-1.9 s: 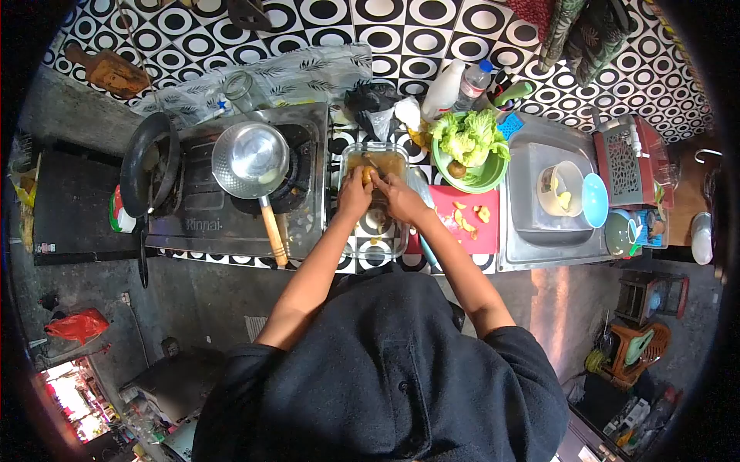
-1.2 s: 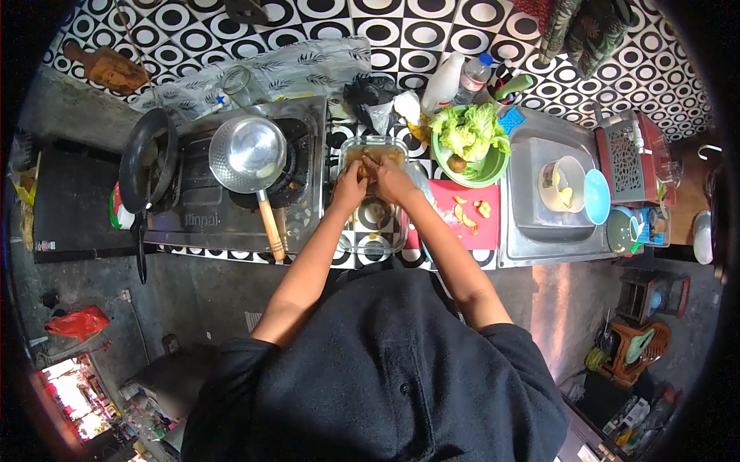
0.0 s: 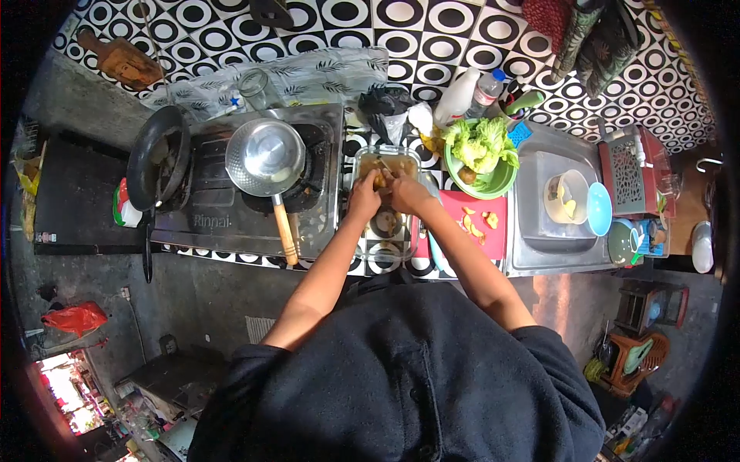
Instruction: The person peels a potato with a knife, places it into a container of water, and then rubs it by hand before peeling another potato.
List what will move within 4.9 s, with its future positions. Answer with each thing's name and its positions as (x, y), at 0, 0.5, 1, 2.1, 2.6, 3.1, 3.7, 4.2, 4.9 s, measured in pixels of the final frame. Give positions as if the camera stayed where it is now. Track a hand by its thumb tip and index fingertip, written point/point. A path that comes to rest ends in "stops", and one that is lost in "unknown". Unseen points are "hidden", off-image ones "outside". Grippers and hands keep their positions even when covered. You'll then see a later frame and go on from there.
yellow-brown potato: (379, 180) (381, 180) (381, 182) (391, 175) (394, 184) (372, 194) (374, 201) (366, 192) (352, 204)
left hand: (374, 192)/(376, 172) (376, 192)/(376, 168) (378, 191)/(379, 170) (393, 189)/(380, 159) (387, 204)/(386, 164) (368, 213)/(366, 173) (374, 220)/(373, 180) (372, 202)/(368, 181) (354, 199)/(356, 195)
right hand: (394, 194)/(388, 170) (392, 196)/(392, 182) (388, 195)/(388, 174) (388, 178)/(391, 172) (386, 191)/(393, 167) (379, 210)/(379, 170) (382, 213)/(382, 177) (409, 184)/(402, 177) (388, 167)/(382, 169)

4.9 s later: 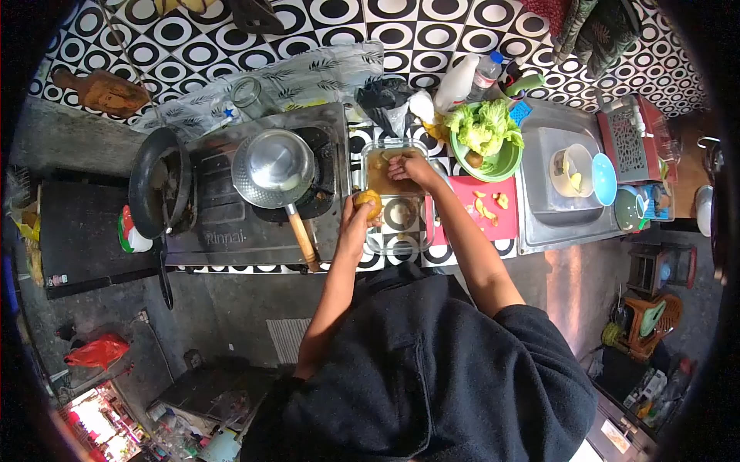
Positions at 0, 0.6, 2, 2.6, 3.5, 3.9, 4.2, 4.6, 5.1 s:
yellow-brown potato: (368, 204) (400, 196) (395, 194) (395, 188) (353, 197) (354, 201) hidden hidden hidden
left hand: (369, 200)/(370, 195) (394, 180)/(400, 177) (387, 188)/(384, 180) (390, 182)/(386, 173) (343, 187)/(350, 181) (344, 192)/(349, 186) (354, 189)/(371, 186) (363, 189)/(379, 190) (365, 188)/(375, 192)
right hand: (395, 160)/(389, 163) (409, 206)/(402, 174) (402, 214)/(402, 179) (398, 220)/(405, 180) (393, 166)/(386, 165) (394, 162)/(385, 162) (372, 215)/(364, 190) (380, 228)/(371, 200) (372, 240)/(373, 206)

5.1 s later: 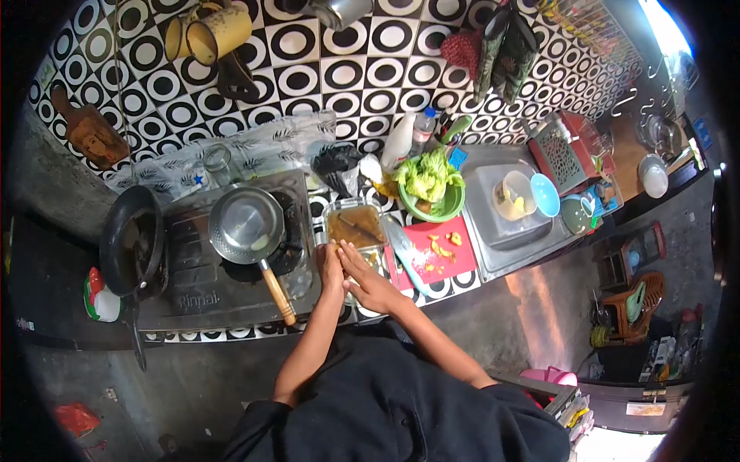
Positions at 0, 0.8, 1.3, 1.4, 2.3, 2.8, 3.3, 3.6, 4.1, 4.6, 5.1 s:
yellow-brown potato: hidden (348, 254) (345, 237) (343, 236) (339, 223) (329, 236) (326, 233) (331, 229) (335, 232) (339, 235) (338, 238)
left hand: (330, 242)/(339, 245) (338, 242)/(343, 248) (343, 230)/(345, 238) (337, 226)/(338, 236) (327, 218)/(332, 222) (314, 222)/(322, 229) (312, 220)/(318, 224) (316, 218)/(325, 218) (334, 224)/(343, 226) (331, 226)/(340, 233) (327, 224)/(339, 230)
right hand: (345, 281)/(341, 250) (350, 266)/(353, 235) (348, 240)/(357, 215) (341, 244)/(352, 215) (343, 253)/(352, 219) (369, 202)/(348, 216) (352, 210)/(343, 220) (355, 204)/(352, 195) (342, 248)/(341, 223) (335, 256)/(347, 225) (335, 265)/(348, 228)

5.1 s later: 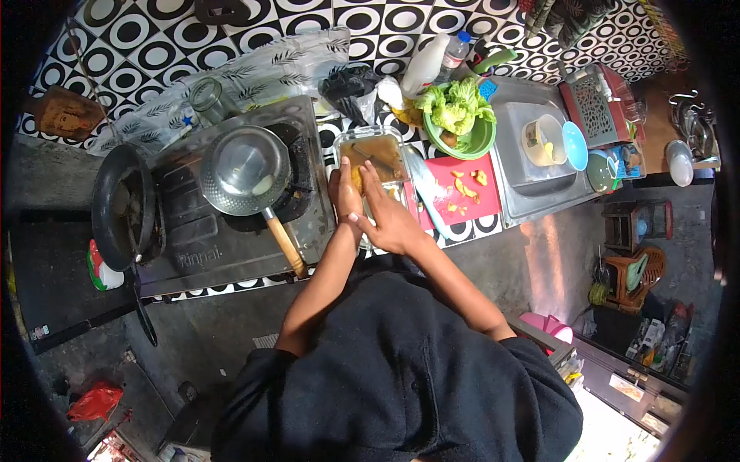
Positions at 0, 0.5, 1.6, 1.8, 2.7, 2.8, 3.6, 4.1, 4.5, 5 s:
yellow-brown potato: (355, 179) (349, 175) (430, 169) (447, 179) (461, 187) (446, 187) (366, 188) (351, 195) (333, 217) (352, 191)
left hand: (340, 160)/(355, 167) (333, 163)/(348, 164) (407, 153)/(417, 153) (427, 166)/(436, 165) (445, 177)/(454, 178) (429, 178)/(436, 177) (345, 177)/(357, 173) (330, 182)/(342, 180) (312, 203)/(323, 204) (336, 176)/(348, 176)
right hand: (353, 216)/(368, 169) (357, 227)/(363, 177) (454, 209)/(443, 162) (473, 213)/(460, 171) (488, 225)/(467, 187) (477, 225)/(456, 189) (412, 225)/(375, 182) (396, 188)/(377, 163) (372, 163)/(364, 166) (380, 163)/(356, 154)

